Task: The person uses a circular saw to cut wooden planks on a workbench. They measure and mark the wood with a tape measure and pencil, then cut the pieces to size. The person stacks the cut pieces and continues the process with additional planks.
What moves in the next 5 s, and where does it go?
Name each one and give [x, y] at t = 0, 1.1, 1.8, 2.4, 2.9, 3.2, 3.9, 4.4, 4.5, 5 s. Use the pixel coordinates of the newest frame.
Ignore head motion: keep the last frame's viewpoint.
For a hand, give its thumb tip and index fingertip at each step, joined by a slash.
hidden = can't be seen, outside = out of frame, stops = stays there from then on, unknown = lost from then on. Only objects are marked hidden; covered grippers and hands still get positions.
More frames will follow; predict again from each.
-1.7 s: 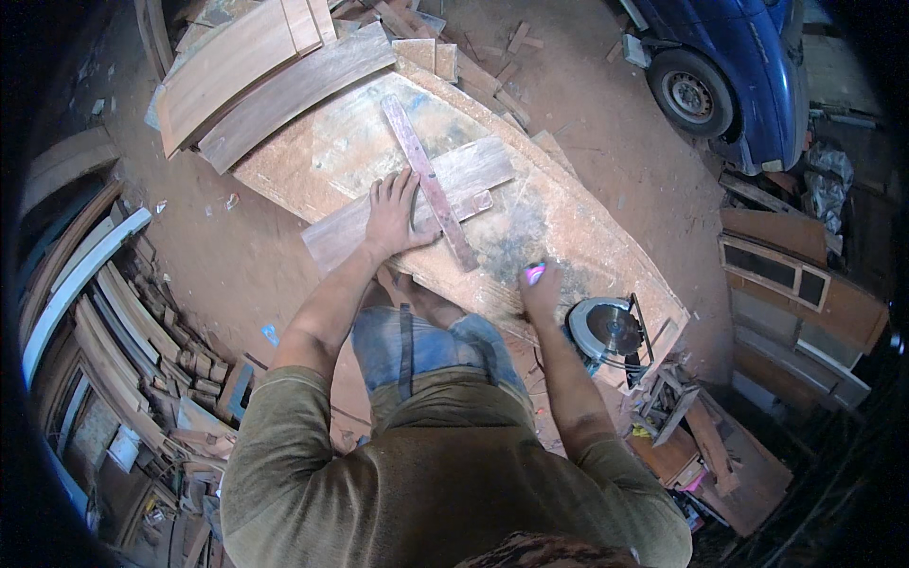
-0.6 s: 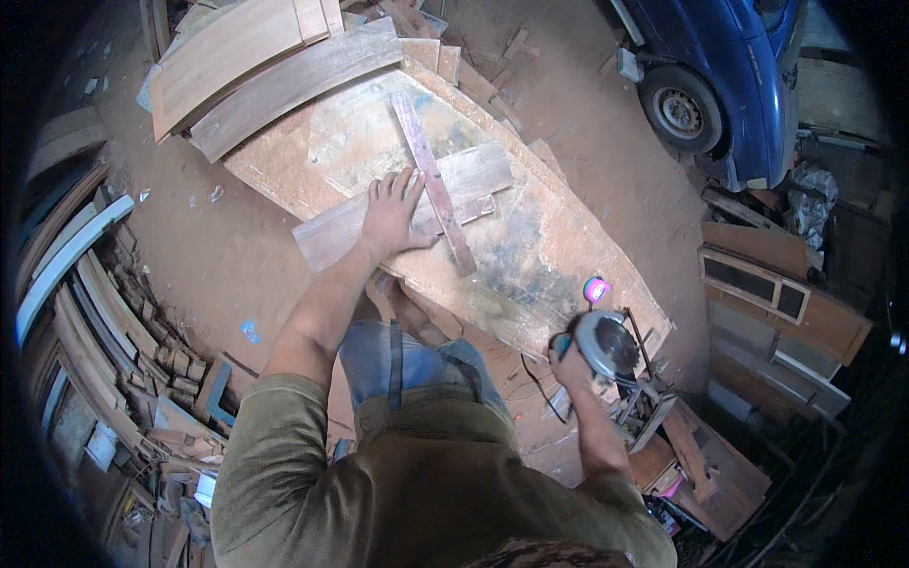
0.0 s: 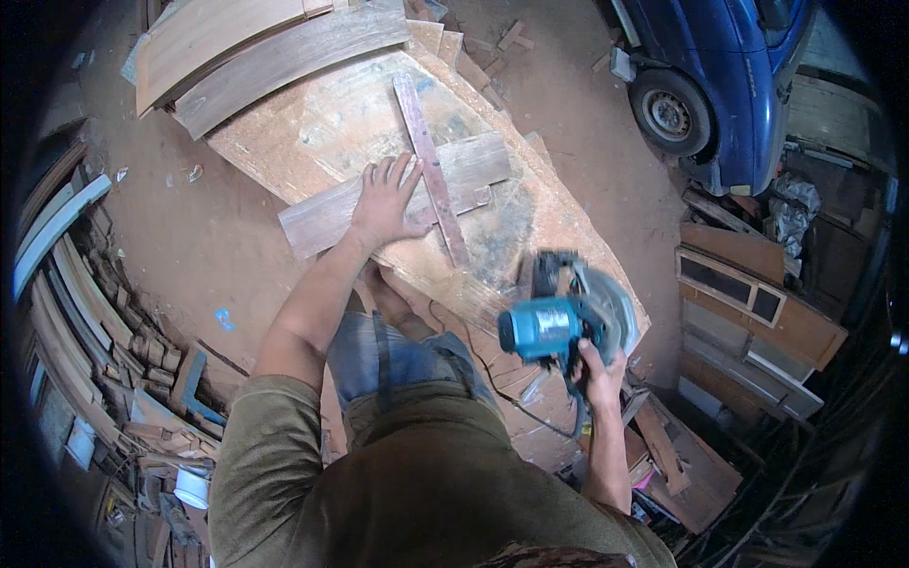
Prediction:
teal circular saw: [571, 319] [490, 220] [487, 213] [516, 205] [521, 208] [520, 208] [520, 258] [525, 236] [521, 227] [530, 211]
short wide wooden plank: [398, 193] [389, 200] [391, 195] [402, 183] [402, 183] [402, 184] [414, 180] [413, 179] [413, 179] [396, 178]
reddish wooden T-square guide: [430, 170] [428, 159] [420, 153] [396, 166] [395, 164] [395, 164] [410, 174] [409, 172] [409, 171] [395, 168]
left hand: [424, 224]/[419, 160] [422, 230]/[420, 166] [413, 224]/[416, 168] [396, 209]/[389, 165] [391, 203]/[389, 164] [390, 202]/[389, 164] [413, 233]/[402, 164] unknown
right hand: [582, 343]/[583, 343] [498, 259]/[501, 243] [487, 257]/[492, 235] [459, 264]/[473, 234] [456, 265]/[471, 237] [456, 265]/[470, 236] [481, 316]/[495, 291] [477, 292]/[491, 265] [465, 282]/[480, 256] [456, 261]/[468, 233]

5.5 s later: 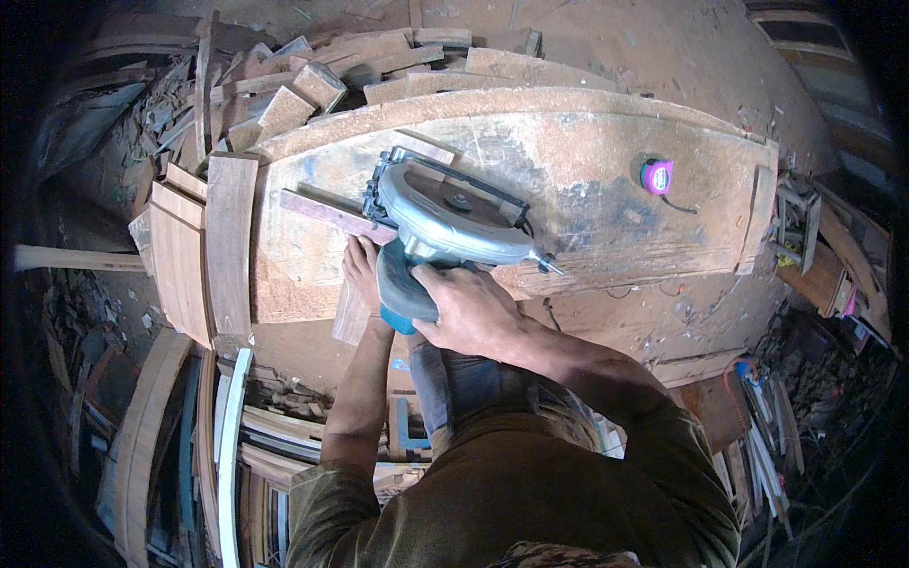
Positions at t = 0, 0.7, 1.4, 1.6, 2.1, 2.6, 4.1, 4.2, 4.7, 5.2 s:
teal circular saw: [435, 230] [437, 232] [410, 222] [396, 218] [426, 226] [401, 217] [355, 199] [364, 206] [617, 282] [616, 287]
short wide wooden plank: [378, 237] [380, 236] [371, 260] [368, 269] [362, 287] hidden hidden hidden [390, 234] [386, 237]
reddish wooden T-square guide: [369, 229] [371, 229] [372, 229] [372, 229] [372, 229] hidden hidden hidden [394, 238] [401, 240]
right hand: [421, 320]/[420, 275] [422, 320]/[422, 276] [391, 308]/[395, 261] [377, 301]/[380, 256] [411, 316]/[412, 270] [380, 305]/[382, 259] [324, 275]/[334, 236] [340, 285]/[348, 245] [607, 326]/[614, 295] [603, 323]/[612, 292]

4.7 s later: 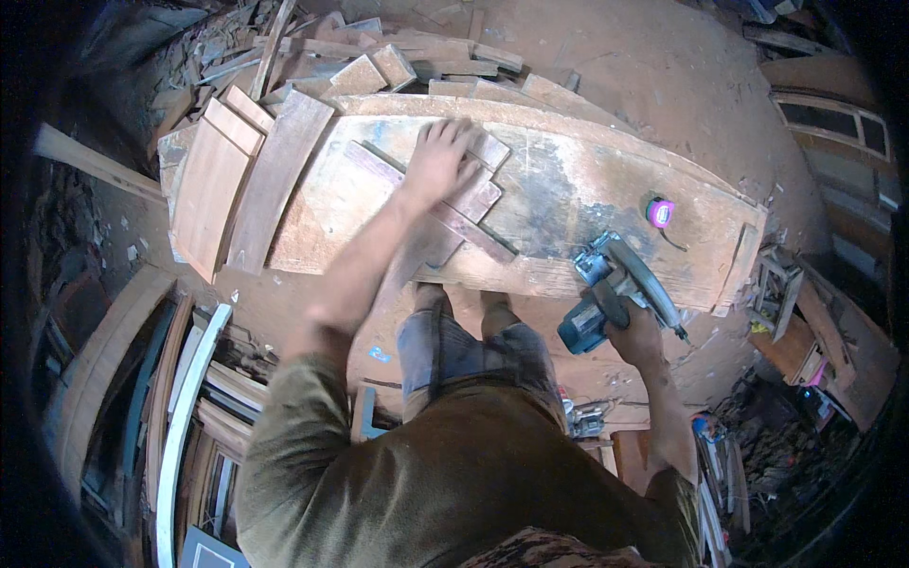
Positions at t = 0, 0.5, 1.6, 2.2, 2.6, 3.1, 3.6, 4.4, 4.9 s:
teal circular saw: [616, 288] [616, 292] [620, 294] [617, 294] [609, 288] [570, 251] [495, 218] [500, 220] [502, 232]
short wide wooden plank: [438, 206] [433, 208] [418, 186] [403, 187] [425, 205] [423, 212] [417, 222] [421, 220] [422, 216]
reddish wooden T-square guide: [440, 210] [446, 214] [371, 190] [405, 182] [435, 191] [443, 184] [436, 173] stops
left hand: [475, 162]/[475, 122] [453, 210]/[432, 182] [392, 211]/[371, 199] [429, 208]/[391, 172] [458, 230]/[419, 182] [462, 232]/[427, 177] [460, 229]/[430, 178] [441, 214]/[434, 180] [459, 232]/[436, 178]
right hand: [604, 323]/[612, 299] [601, 320]/[611, 296] [603, 317]/[610, 303] [610, 323]/[617, 300] [609, 316]/[615, 303] [574, 279]/[581, 263] [506, 256]/[512, 229] [513, 267]/[517, 239] [518, 270]/[521, 244]

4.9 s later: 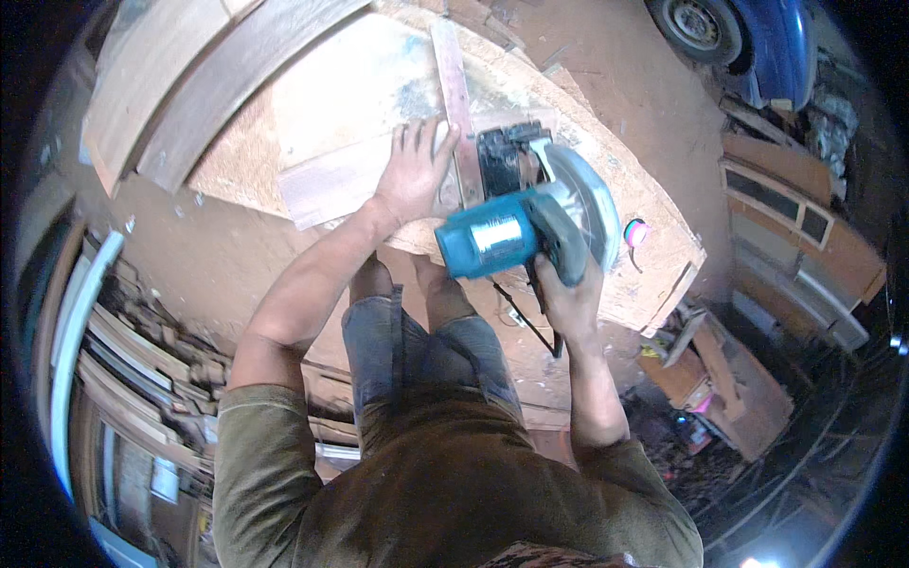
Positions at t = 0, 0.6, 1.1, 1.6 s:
teal circular saw: [531, 213] [573, 330] [579, 297] [577, 297]
short wide wooden plank: [415, 166] [507, 212] stops
reddish wooden T-square guide: [459, 121] [563, 215] [568, 209] [568, 206]
left hand: [450, 198]/[453, 127] [527, 235]/[559, 209] [523, 255]/[561, 206] [517, 248]/[558, 206]
right hand: [542, 260]/[549, 232] [570, 364]/[575, 352] [573, 332]/[574, 330] [569, 330]/[576, 317]

